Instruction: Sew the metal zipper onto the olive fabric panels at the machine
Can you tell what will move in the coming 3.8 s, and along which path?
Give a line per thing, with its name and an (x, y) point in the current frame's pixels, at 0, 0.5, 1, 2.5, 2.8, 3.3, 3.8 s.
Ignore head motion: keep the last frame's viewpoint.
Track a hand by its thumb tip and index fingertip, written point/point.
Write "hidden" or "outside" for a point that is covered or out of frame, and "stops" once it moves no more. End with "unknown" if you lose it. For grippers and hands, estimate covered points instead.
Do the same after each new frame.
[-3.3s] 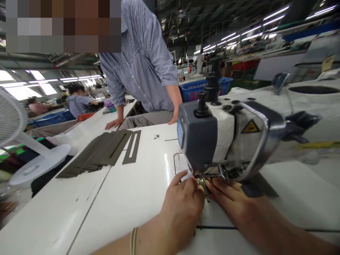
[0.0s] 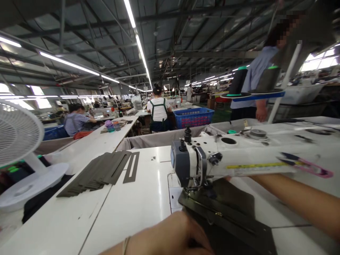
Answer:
olive fabric panel with metal zipper: (226, 220) (228, 223) (230, 226) (226, 222) (224, 215) stops

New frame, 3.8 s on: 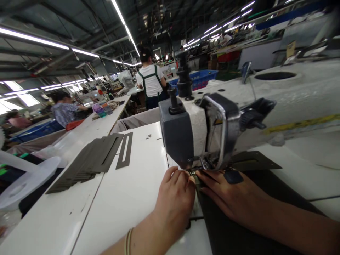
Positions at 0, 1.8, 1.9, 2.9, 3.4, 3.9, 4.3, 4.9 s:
olive fabric panel with metal zipper: (244, 198) (240, 230) (239, 251) (287, 234) (252, 232) (254, 220) (250, 220) (241, 210)
left hand: (192, 182)/(195, 183) (197, 226)/(199, 213) (201, 232)/(204, 220) (199, 202)/(202, 209) (199, 230)/(206, 221) (203, 221)/(206, 212) (200, 211)/(204, 213) (202, 205)/(206, 197)

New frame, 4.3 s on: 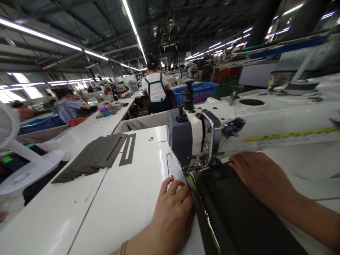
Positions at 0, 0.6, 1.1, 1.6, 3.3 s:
olive fabric panel with metal zipper: (234, 212) (227, 204) (227, 209) (231, 203) (245, 218)
left hand: (193, 204)/(196, 206) (195, 199)/(199, 193) (198, 201)/(200, 194) (196, 195)/(198, 195) (201, 224)/(205, 213)
right hand: (228, 166)/(226, 170) (210, 195)/(195, 182) (212, 194)/(195, 180) (212, 191)/(194, 180) unknown

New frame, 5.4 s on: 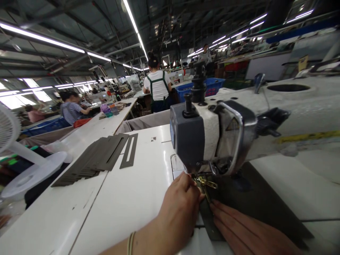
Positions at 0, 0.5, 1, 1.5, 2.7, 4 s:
olive fabric panel with metal zipper: (244, 202) (236, 198) (239, 197) (242, 203) (236, 187) (225, 183)
left hand: (200, 192)/(202, 200) (201, 203)/(203, 201) (203, 201)/(200, 200) (201, 206)/(202, 202) (196, 186)/(200, 194) (198, 189)/(199, 192)

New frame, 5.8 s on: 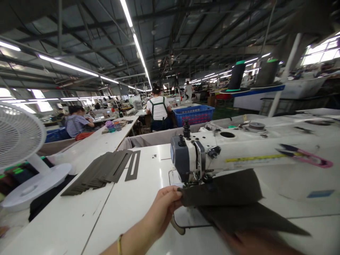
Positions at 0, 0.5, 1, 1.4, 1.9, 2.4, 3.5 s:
olive fabric panel with metal zipper: (234, 202) (231, 214) (230, 220) (230, 219) (230, 217) (225, 213) (227, 212)
left hand: (184, 196)/(187, 201) outside (191, 204)/(194, 200) (190, 202)/(194, 201) (192, 201)/(194, 200) (190, 197)/(191, 199) (184, 193)/(188, 190)

